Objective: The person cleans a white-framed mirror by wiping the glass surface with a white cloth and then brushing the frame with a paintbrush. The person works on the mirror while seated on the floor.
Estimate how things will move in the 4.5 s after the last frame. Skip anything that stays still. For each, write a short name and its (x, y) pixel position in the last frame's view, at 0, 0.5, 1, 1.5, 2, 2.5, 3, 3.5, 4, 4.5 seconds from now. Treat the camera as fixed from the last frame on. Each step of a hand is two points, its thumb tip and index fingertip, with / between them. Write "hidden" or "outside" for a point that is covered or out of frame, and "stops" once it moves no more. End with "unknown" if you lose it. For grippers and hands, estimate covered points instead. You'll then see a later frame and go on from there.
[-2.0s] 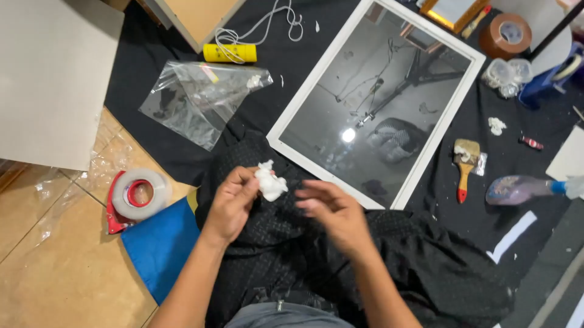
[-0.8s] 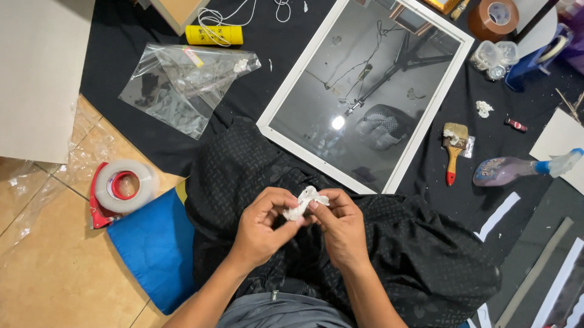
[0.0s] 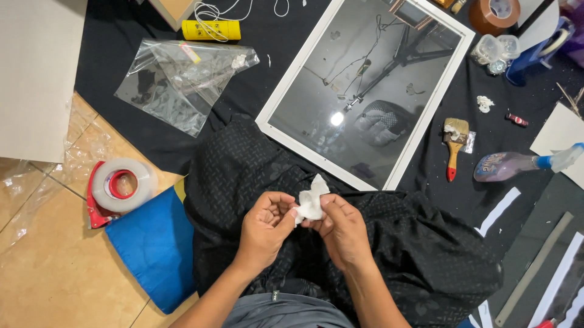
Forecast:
crumpled white tissue cloth: (311, 200) (315, 205) (303, 223) (310, 223) (324, 228) (319, 229) (321, 216) (320, 229) (356, 197) (372, 170)
left hand: (295, 212)/(293, 201) (295, 226)/(300, 219) (293, 215)/(292, 227) (287, 217)/(281, 200) (310, 236)/(320, 225) (319, 238)/(314, 226) (311, 230)/(313, 232) (320, 235)/(317, 237) (271, 122)/(265, 126) (299, 77)/(284, 58)
right hand: (321, 200)/(320, 212) (330, 199)/(321, 200) (304, 233)/(307, 230) (321, 235)/(323, 230) (330, 230)/(330, 241) (322, 233)/(323, 223) (333, 222)/(332, 221) (325, 236)/(319, 242) (357, 200)/(360, 192) (373, 172)/(373, 170)

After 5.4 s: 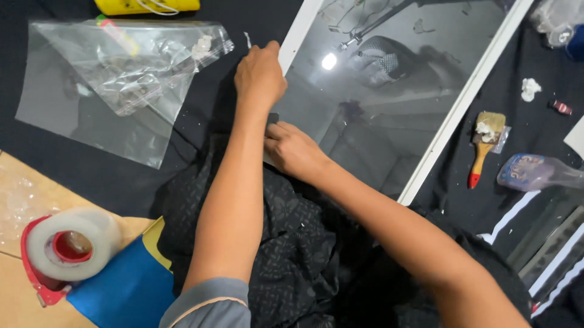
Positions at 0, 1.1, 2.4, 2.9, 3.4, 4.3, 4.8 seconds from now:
crumpled white tissue cloth: hidden (339, 177) (388, 160) (349, 131) (314, 90) (310, 68) (434, 131)
left hand: (273, 76)/(273, 62) (281, 76)/(278, 58) (277, 72)/(271, 58) (280, 70)/(271, 56) (283, 64)/(276, 59) stops
right hand: (266, 145)/(269, 150) (349, 181)/(336, 178) (386, 168)/(386, 169) (344, 150)/(351, 151) (308, 102)/(307, 106) (306, 81)/(306, 81) (433, 139)/(434, 141)

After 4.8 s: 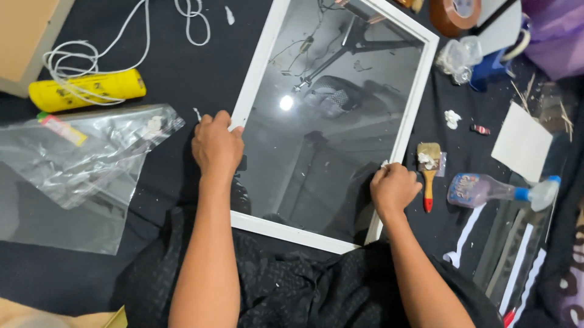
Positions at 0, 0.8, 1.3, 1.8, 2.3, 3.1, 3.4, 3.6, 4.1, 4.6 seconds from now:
crumpled white tissue cloth: (384, 165) (376, 144) (350, 120) (324, 99) (338, 92) (360, 81) (279, 48) (361, 69) hidden hidden
left hand: (238, 130)/(229, 127) (238, 131)/(228, 127) (257, 112)/(236, 100) (244, 109)/(235, 107) stops
right hand: (384, 172)/(386, 173) (376, 152)/(380, 155) (349, 127)/(349, 128) (320, 113)/(324, 110) (314, 92)/(314, 93) (359, 94)/(358, 96) (279, 63)/(281, 59) (362, 83)/(366, 84) (296, 50)/(297, 51) (415, 86)/(418, 89)

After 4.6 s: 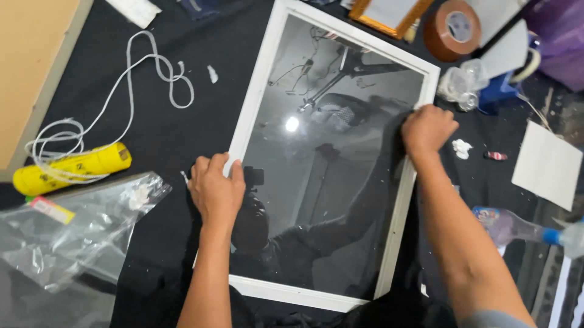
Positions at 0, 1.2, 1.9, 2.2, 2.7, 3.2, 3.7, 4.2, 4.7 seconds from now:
crumpled white tissue cloth: hidden hidden (424, 77) (405, 70) (373, 56) (333, 34) (291, 11) (299, 20) (289, 25)
left hand: (236, 164)/(227, 161) (238, 162)/(233, 159) (238, 164)/(231, 155) (237, 164)/(232, 149) (238, 165)/(231, 151) (238, 164)/(231, 150) stops
right hand: (417, 115)/(421, 118) (342, 55)/(338, 53) (431, 81)/(427, 84) (417, 74)/(413, 75) (378, 58)/(377, 58) (346, 33)/(342, 31) (295, 13)/(292, 10) (304, 24)/(301, 18) (296, 33)/(287, 33)

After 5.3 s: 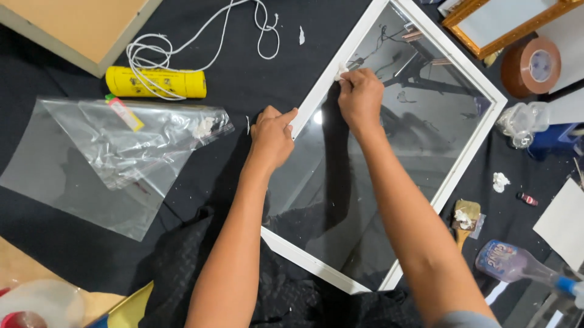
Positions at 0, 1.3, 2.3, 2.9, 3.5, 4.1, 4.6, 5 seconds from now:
crumpled white tissue cloth: (342, 73) hidden (334, 259) (399, 256) (381, 275) (383, 288) (398, 269) (392, 279)
left hand: (287, 128)/(295, 113) (269, 135)/(284, 118) (279, 139)/(275, 131) (333, 166)/(327, 150) (381, 273)/(383, 268) (383, 289)/(378, 288) (395, 272)/(389, 271) (389, 283)/(388, 283)
right hand: (345, 80)/(342, 78) (265, 217)/(262, 219) (340, 272)/(333, 263) (404, 262)/(401, 259) (412, 238)/(412, 226) (416, 239)/(431, 224) (426, 237)/(429, 224) (426, 238)/(426, 225)

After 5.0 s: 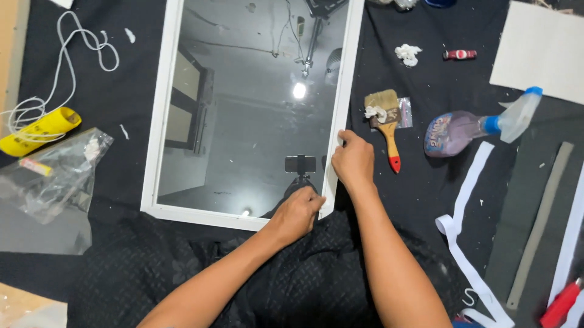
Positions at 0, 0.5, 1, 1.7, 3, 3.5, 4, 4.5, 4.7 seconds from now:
crumpled white tissue cloth: (321, 200) (328, 158) (332, 119) (324, 66) hidden outside outside (186, 12) (197, 66)
left hand: (318, 205)/(320, 206) (323, 159)/(326, 155) (327, 119)/(330, 117) (319, 69)/(319, 66) outside outside outside (178, 14)/(173, 15) (191, 72)/(189, 74)
right hand: (340, 147)/(341, 134) (346, 147)/(340, 136) (339, 140)/(339, 134) (334, 150)/(339, 132) (317, 164)/(339, 134) (319, 167)/(339, 135) (322, 166)/(341, 134) stops

